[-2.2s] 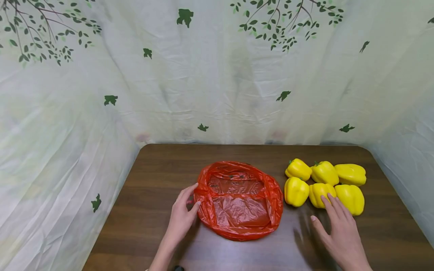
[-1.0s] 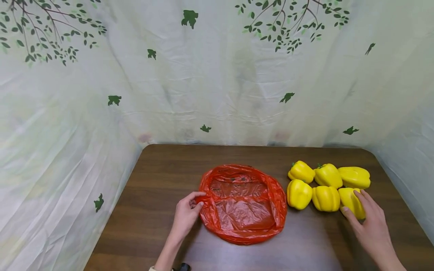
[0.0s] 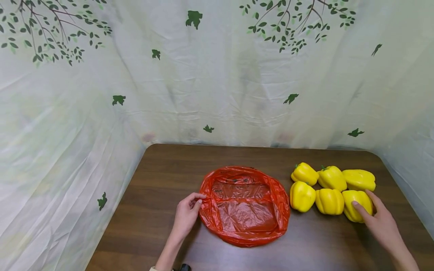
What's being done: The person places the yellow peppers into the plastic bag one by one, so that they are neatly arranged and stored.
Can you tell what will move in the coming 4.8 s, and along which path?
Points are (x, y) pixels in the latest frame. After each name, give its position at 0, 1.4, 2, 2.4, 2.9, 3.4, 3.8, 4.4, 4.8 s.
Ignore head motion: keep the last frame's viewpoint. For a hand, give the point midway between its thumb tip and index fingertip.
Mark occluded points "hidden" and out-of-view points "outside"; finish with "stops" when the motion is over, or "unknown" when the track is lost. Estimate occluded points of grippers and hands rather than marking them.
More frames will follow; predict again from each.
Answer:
yellow bell pepper: (357, 205) (362, 207) (366, 197) (355, 192) (334, 192) (312, 192) (297, 192) (281, 190) (274, 188)
right hand: (356, 194) (367, 201) (367, 193) (356, 189) (334, 186) (312, 185) (296, 184) (278, 183) (271, 182)

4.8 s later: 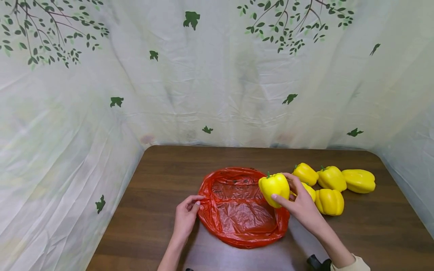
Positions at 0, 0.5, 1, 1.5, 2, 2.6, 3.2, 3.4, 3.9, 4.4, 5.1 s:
yellow bell pepper: (274, 190) (265, 188) (255, 185) (247, 186) (239, 183) (233, 184) (231, 183) (230, 183) (228, 184) (226, 183) (224, 183)
right hand: (270, 183) (259, 183) (248, 180) (239, 181) (231, 179) (225, 179) (223, 178) (222, 178) (220, 178) (225, 176) (223, 179)

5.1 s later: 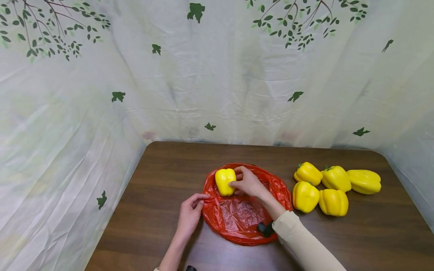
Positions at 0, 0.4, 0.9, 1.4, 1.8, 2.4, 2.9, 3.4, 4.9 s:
right hand: (225, 177) (224, 179) (227, 178) (231, 181) (244, 184) (270, 191) (291, 194) (313, 197) (334, 193)

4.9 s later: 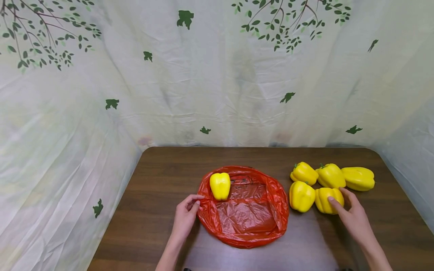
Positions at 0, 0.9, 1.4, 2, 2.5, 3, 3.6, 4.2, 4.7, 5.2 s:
squat yellow bell pepper: (329, 200) (330, 203) (333, 205) (338, 194) (324, 190) (311, 191) (296, 187) (282, 184) (269, 185) (256, 186)
right hand: (330, 191) (329, 197) (333, 198) (339, 191) (325, 186) (311, 185) (296, 181) (281, 178) (268, 179) (253, 180)

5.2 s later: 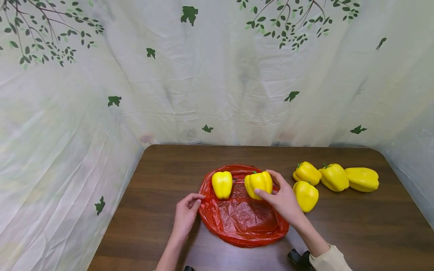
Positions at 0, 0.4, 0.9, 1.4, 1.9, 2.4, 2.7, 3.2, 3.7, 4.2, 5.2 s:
squat yellow bell pepper: (258, 185) (250, 186) (247, 185) (245, 184) stops
right hand: (255, 180) (246, 181) (242, 180) (240, 180) (240, 179) (240, 182) (240, 182) (245, 185) (263, 189) (282, 194) (303, 191)

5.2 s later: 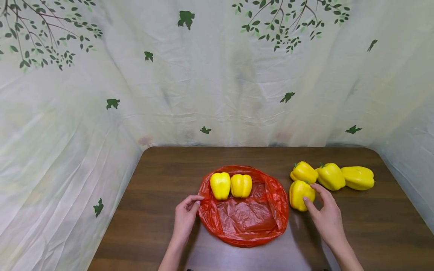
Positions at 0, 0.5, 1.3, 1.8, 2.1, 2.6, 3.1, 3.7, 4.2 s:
yellow bell pepper: (302, 196) (302, 195) (301, 197) (299, 192) (291, 188) (283, 187) (269, 193) (249, 206) (254, 202)
right hand: (301, 190) (302, 190) (298, 193) (297, 187) (289, 183) (281, 181) (266, 187) (244, 198) (249, 194)

